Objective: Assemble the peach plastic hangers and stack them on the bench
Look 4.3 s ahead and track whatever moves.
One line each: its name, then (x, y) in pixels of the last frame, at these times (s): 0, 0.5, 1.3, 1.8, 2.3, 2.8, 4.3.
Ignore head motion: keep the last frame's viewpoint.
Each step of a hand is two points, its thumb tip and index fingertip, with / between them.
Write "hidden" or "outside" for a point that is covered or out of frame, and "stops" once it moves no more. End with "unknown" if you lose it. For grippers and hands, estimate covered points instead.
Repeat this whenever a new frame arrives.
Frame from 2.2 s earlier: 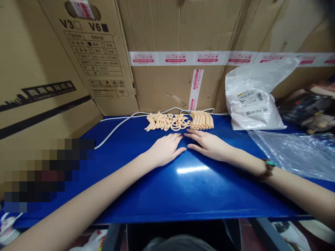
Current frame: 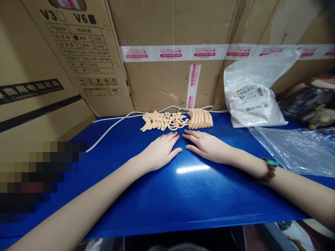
peach plastic hanger hook: hidden hidden hidden (179, 120) (177, 114) (181, 135) (179, 139)
right hand: (186, 147)/(182, 135) (186, 147)/(182, 135) (188, 138)/(184, 133) (180, 123)/(182, 123) (182, 119)/(184, 121) (188, 144)/(189, 144) (205, 120)/(205, 113)

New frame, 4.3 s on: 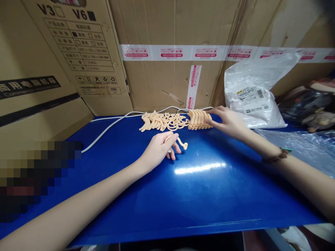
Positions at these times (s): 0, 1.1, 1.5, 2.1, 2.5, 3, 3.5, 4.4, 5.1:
peach plastic hanger hook: (179, 140) (181, 139) (181, 140) (181, 139) (181, 139) (181, 139) (181, 140) (178, 133) (180, 140)
curved peach plastic hanger arm: hidden hidden (209, 119) (210, 119) (211, 119) (220, 121) (224, 129) (176, 176) (176, 176)
left hand: (180, 134)/(178, 146) (181, 134)/(179, 146) (181, 135)/(179, 146) (182, 135)/(179, 146) (181, 135)/(178, 147) (181, 134)/(178, 147) (181, 135)/(179, 147) (177, 128)/(175, 142) (180, 135)/(178, 153)
right hand: (205, 121)/(206, 115) (208, 123)/(206, 122) (214, 122)/(206, 120) (212, 119)/(210, 118) (209, 121)/(210, 119) (221, 113)/(218, 110) (227, 126)/(221, 126) (198, 136)/(196, 141) (185, 149)/(187, 151)

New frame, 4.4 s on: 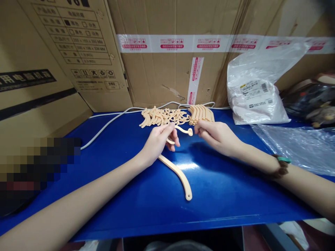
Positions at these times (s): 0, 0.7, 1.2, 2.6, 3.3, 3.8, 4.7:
peach plastic hanger hook: (179, 128) (181, 135) (201, 123) (198, 125) stops
curved peach plastic hanger arm: (178, 172) (178, 172) (179, 173) (170, 145) (170, 141) (170, 139) (168, 138)
left hand: (179, 123)/(176, 137) (182, 130)/(180, 148) (180, 179)/(191, 164) (187, 142)/(181, 148) (186, 141)/(183, 148) (185, 142)/(184, 144) (185, 144)/(182, 142)
right hand: (200, 131)/(197, 136) (187, 145)/(188, 146) (194, 127)/(192, 134) (194, 131)/(194, 127) (193, 132)/(194, 123) (192, 133)/(192, 126) (192, 134)/(194, 127)

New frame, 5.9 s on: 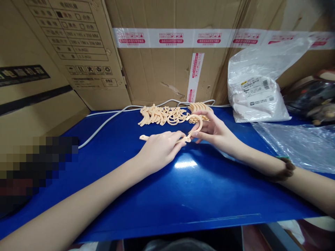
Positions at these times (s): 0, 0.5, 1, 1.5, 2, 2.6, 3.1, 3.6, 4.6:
peach plastic hanger hook: (199, 124) (199, 126) (199, 132) (198, 128) (200, 124) stops
left hand: (184, 142)/(183, 142) (181, 144)/(184, 143) (182, 145)/(185, 148) (186, 141)/(183, 135) (185, 140)/(184, 136) (183, 137)/(180, 144) (184, 140)/(175, 148) (185, 139)/(178, 149) (185, 144)/(182, 143)
right hand: (192, 134)/(192, 116) (190, 136)/(189, 120) (192, 133)/(191, 132) (193, 129)/(190, 124) (193, 131)/(191, 120) (192, 131)/(191, 120) (193, 131)/(191, 118) (194, 131)/(191, 114) (193, 133)/(188, 113)

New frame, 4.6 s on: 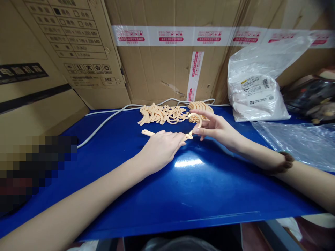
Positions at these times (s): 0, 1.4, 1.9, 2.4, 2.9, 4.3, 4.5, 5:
peach plastic hanger hook: (199, 122) (199, 125) (193, 122) (176, 121) (176, 121) (175, 123) (173, 124) (174, 125)
curved peach plastic hanger arm: (165, 138) (165, 141) (163, 146) (164, 147) (163, 146) (162, 146) (162, 145) (162, 148)
curved peach plastic hanger arm: (211, 109) (211, 109) (211, 109) (211, 111) (228, 124) (201, 137) (201, 135) (202, 134)
left hand: (185, 143)/(182, 142) (184, 145)/(182, 139) (183, 141)/(184, 140) (181, 134)/(182, 135) (179, 133)/(181, 131) (176, 135)/(177, 126) (175, 135)/(174, 127) (178, 137)/(174, 130)
right hand: (193, 132)/(188, 111) (193, 132)/(187, 115) (198, 122)/(191, 109) (216, 113)/(211, 106) (222, 113)/(226, 114) (194, 141)/(197, 138) (192, 140)/(202, 142) (192, 137)/(201, 139)

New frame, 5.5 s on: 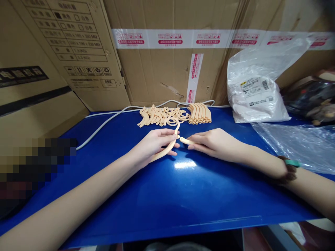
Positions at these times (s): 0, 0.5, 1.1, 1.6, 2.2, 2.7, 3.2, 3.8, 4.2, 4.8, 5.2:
peach plastic hanger hook: (177, 125) (182, 127) (183, 126) (184, 126) (185, 128) (186, 130) (186, 130) (183, 125) (182, 125) (182, 124) (183, 131)
curved peach plastic hanger arm: (164, 152) (165, 153) (166, 154) (165, 154) (167, 151) (168, 153) (162, 150) (157, 145) (157, 145) (160, 148) (182, 151)
curved peach plastic hanger arm: (198, 144) (199, 143) (200, 146) (200, 148) (201, 147) (201, 147) (202, 144) (197, 132) (196, 128) (188, 128) (192, 130)
left hand: (180, 137)/(181, 135) (182, 138)/(184, 138) (183, 141)/(183, 141) (184, 142)/(182, 141) (184, 140)/(186, 144) (182, 142)/(187, 144) (187, 148)/(186, 144) (182, 141)/(176, 143) (182, 140)/(175, 143) (184, 147)/(179, 147) (187, 155)/(189, 151)
right hand: (189, 147)/(193, 149) (189, 146)/(193, 145) (189, 149)/(193, 149) (188, 149)/(193, 153) (189, 149)/(195, 153) (189, 148)/(195, 153) (191, 147)/(192, 150) (193, 140)/(188, 134) (193, 139)/(190, 136) (190, 141)/(186, 137) (195, 136)/(195, 137)

